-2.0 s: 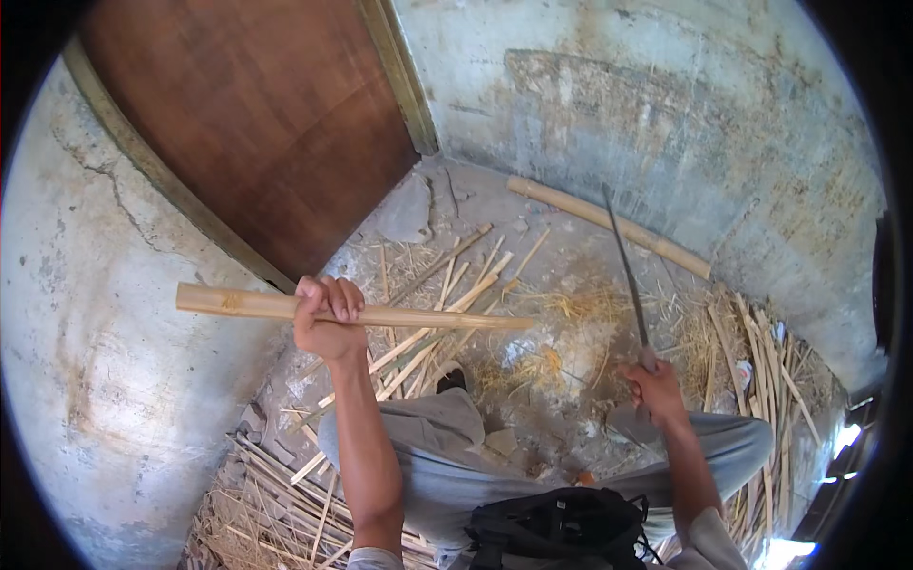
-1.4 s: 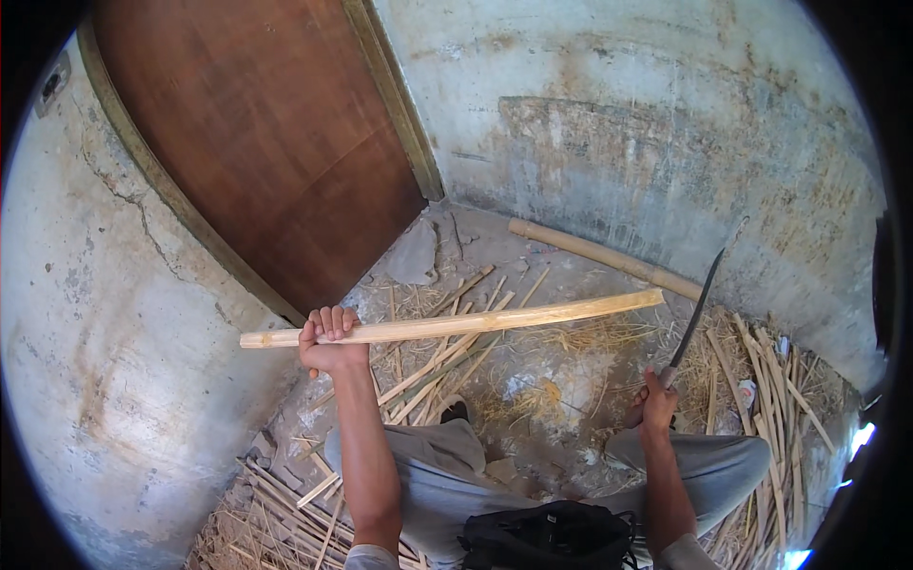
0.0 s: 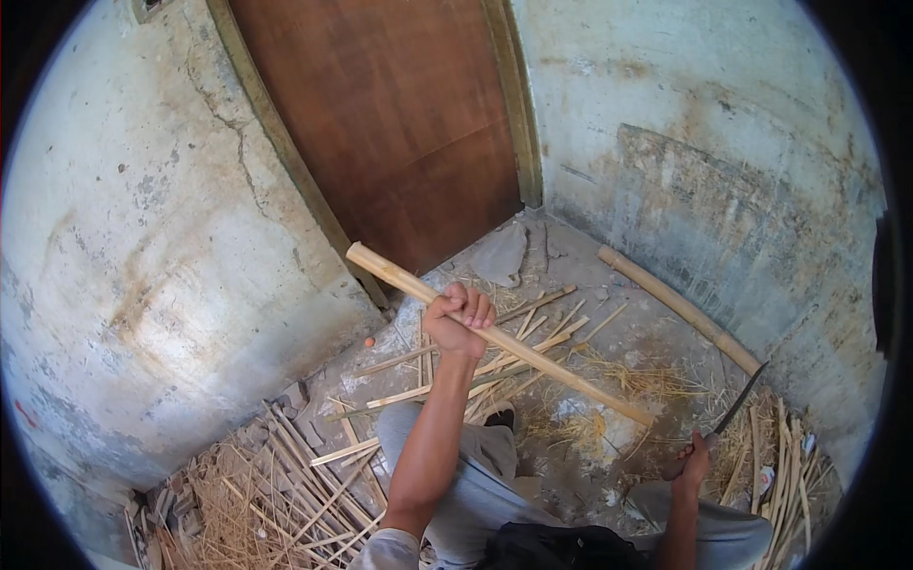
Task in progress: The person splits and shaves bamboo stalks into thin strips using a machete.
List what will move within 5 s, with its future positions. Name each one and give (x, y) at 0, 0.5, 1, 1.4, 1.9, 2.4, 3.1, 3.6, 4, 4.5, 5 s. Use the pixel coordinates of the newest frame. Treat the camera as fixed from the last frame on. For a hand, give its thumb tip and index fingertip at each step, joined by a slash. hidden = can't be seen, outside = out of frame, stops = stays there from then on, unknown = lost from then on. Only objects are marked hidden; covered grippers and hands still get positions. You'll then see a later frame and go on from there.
machete: (728, 416) (723, 413) (723, 413) (719, 416) (711, 414) (679, 406) (687, 382) (613, 220) (604, 221) (624, 239) (615, 240)
flat bamboo slat: (496, 336) (469, 305) (499, 304) (521, 313) (533, 320) (558, 321) (571, 305) (592, 298) (587, 298) (586, 304) (581, 304)
left hand: (453, 299)/(453, 313) (453, 294)/(477, 312) (496, 288)/(514, 305) (520, 292)/(533, 311) (532, 300)/(548, 310) (564, 306)/(572, 312) (576, 292)/(586, 303) (600, 296)/(602, 307) (594, 295)/(594, 302) (603, 298)/(604, 309) (598, 296)/(596, 318)
right hand: (698, 432)/(693, 441) (694, 433)/(691, 443) (693, 435)/(688, 443) (688, 437)/(686, 443) (687, 440)/(685, 445) (665, 453)/(665, 462) (680, 442)/(680, 461) (656, 305)/(662, 336) (647, 307)/(654, 341) (657, 310)/(666, 356) (644, 317)/(668, 348)

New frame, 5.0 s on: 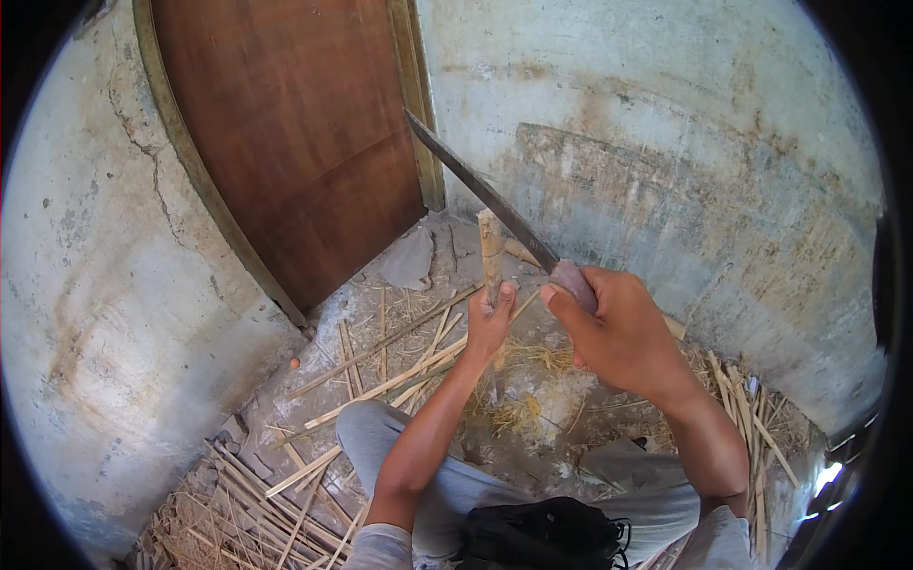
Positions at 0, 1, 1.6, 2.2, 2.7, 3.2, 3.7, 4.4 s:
machete: (516, 228) (510, 229) (518, 230) (590, 228) (601, 225) (570, 245) (570, 238) (586, 220)
flat bamboo slat: (494, 292) (489, 290) (496, 293) (536, 286) (536, 283) (527, 296) (520, 288) (537, 278)
left hand: (508, 283)/(510, 304) (501, 278)/(506, 302) (514, 281)/(514, 307) (552, 277)/(547, 301) (554, 278)/(554, 297) (545, 285)/(544, 305) (542, 282)/(538, 300) (553, 269)/(547, 291)
right hand: (551, 290)/(579, 314) (536, 295)/(549, 311) (551, 298)/(579, 308) (633, 302)/(655, 320) (637, 306)/(657, 316) (612, 312)/(634, 326) (599, 305)/(627, 324) (616, 294)/(631, 303)

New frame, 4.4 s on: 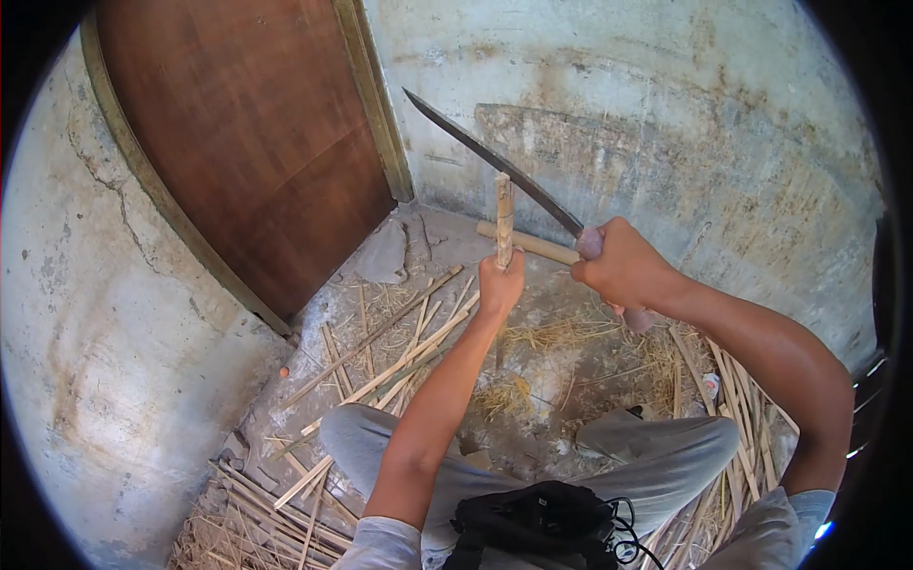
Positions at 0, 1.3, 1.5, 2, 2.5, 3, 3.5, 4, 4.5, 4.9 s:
machete: (539, 195) (537, 177) (552, 101) (553, 185) (576, 83) (525, 218) (519, 235) (526, 253) (529, 237) (526, 239)
flat bamboo slat: (504, 259) (505, 262) (495, 229) (516, 253) (517, 192) (503, 257) (494, 266) (493, 271) (500, 265) (496, 264)
left hand: (518, 248)/(515, 271) (386, 336)/(363, 314) (380, 342)/(358, 320) (388, 339)/(367, 317) (394, 353)/(375, 328) (398, 354)/(378, 332) (456, 237)/(434, 200) (520, 186)/(489, 192) (521, 184)/(498, 176) (508, 188)/(502, 177)
right hand: (579, 269)/(597, 276) (577, 214)/(599, 245) (596, 128)/(623, 175) (588, 235)/(605, 265) (628, 103)/(666, 159) (567, 249)/(597, 270) (559, 284)/(591, 308) (563, 311)/(584, 322) (571, 285)/(588, 294) (564, 287)/(581, 292)

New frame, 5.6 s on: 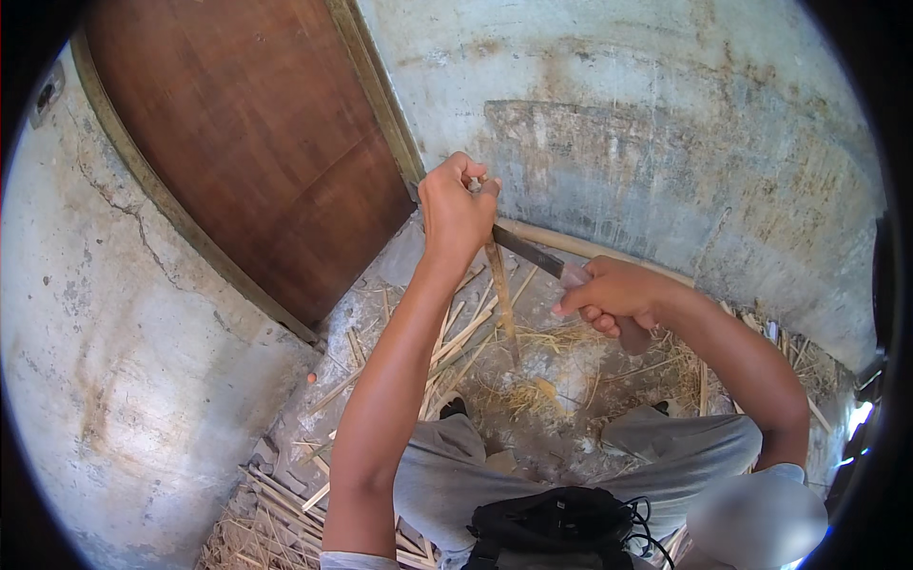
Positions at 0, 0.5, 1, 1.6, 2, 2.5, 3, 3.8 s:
machete: (525, 249) (544, 279) (544, 272) (543, 236) (514, 324) (517, 331) (522, 332) (530, 332)
flat bamboo slat: (496, 268) (511, 276) (508, 279) (520, 275) (505, 286) (495, 275) (490, 287) (515, 292)
left hand: (494, 183)/(476, 181) (520, 181)/(502, 176) (517, 183)/(498, 174) (548, 186)/(527, 174) (542, 191)/(518, 190) (526, 192)/(511, 181) (524, 196)/(507, 180) (562, 197)/(547, 180)
right hand: (562, 307)/(580, 312) (578, 349)/(593, 353) (593, 319)/(606, 319) (558, 295)/(579, 307) (543, 382)/(559, 390) (536, 385)/(547, 388) (543, 378)/(558, 380) (557, 382)/(577, 388)

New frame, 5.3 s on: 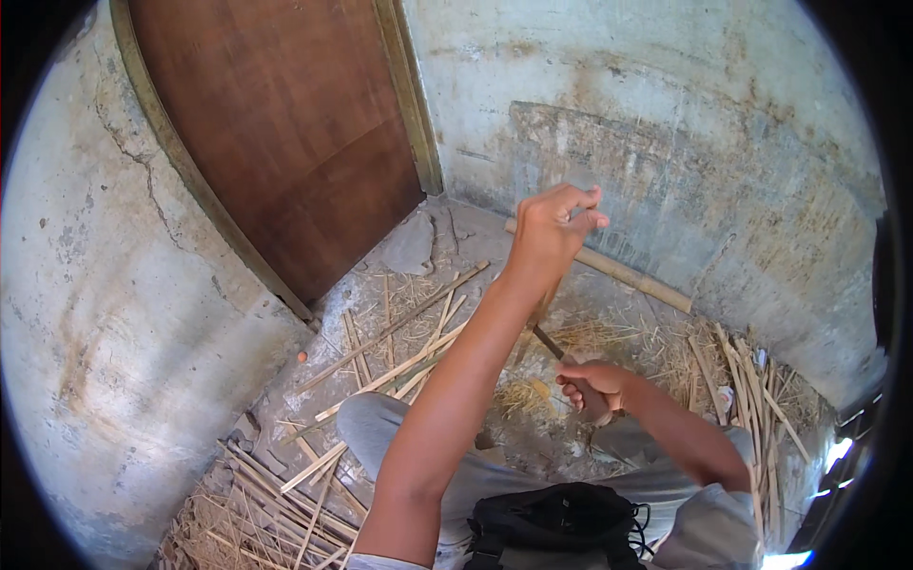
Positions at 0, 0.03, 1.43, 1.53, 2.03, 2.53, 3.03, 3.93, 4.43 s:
machete: (542, 336) (542, 339) (555, 338) (560, 335) (553, 338) (534, 331) (532, 324) (528, 332) (527, 343)
flat bamboo slat: (539, 305) (541, 306) (590, 235) (593, 231) (577, 222) (531, 283) (529, 291) (517, 281) (510, 276)
thin bamboo strip: hidden hidden hidden hidden hidden (544, 263) (552, 261) (532, 252) (524, 251)
left hand: (603, 216)/(593, 199) (605, 217)/(595, 202) (628, 219)/(622, 205) (629, 215)/(623, 203) (613, 212)/(597, 202) (569, 186)/(543, 206) (574, 191)/(561, 196) (535, 185)/(525, 195) (524, 182)/(507, 199)
right hand: (559, 369)/(569, 382) (555, 371)/(564, 384) (562, 349)/(577, 372) (565, 363)/(580, 371) (568, 373)/(574, 389) (536, 385)/(549, 392) (553, 376)/(567, 380) (538, 380)/(548, 388) (529, 390)/(535, 392)

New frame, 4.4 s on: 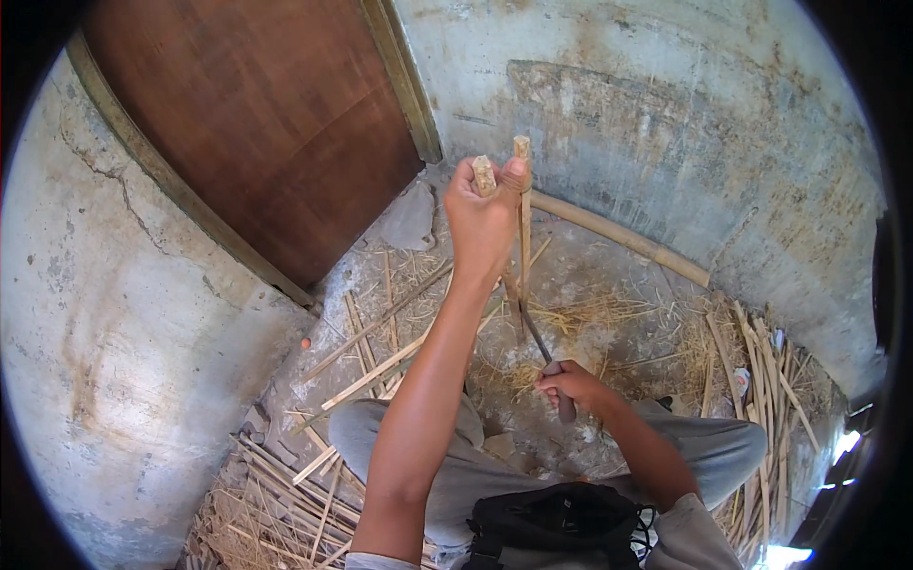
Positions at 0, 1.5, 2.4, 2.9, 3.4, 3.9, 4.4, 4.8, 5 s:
machete: (534, 331) (532, 330) (545, 378) (612, 298) (638, 295) (603, 306) (607, 313) (575, 350) (538, 305)
flat bamboo slat: (506, 274) (502, 270) (513, 274) (346, 309) (410, 331) (406, 318) (445, 300) (465, 302) (458, 301)
thin bamboo strip: (525, 235) (542, 236) (651, 358) stops
left hand: (519, 159)/(500, 180) (544, 174)/(534, 175) (555, 167)/(544, 166) (175, 236)/(205, 193) (218, 302)/(241, 293) (290, 236)/(338, 238) (343, 191)/(388, 235) (374, 198)/(408, 242) (364, 204)/(396, 242)
right hand: (536, 382)/(542, 383) (538, 375)/(552, 381) (555, 422)/(562, 426) (613, 360)/(617, 371) (626, 351)/(631, 367) (604, 367)/(615, 379) (605, 372)/(616, 385) (584, 390)/(600, 410) (568, 362)/(565, 395)

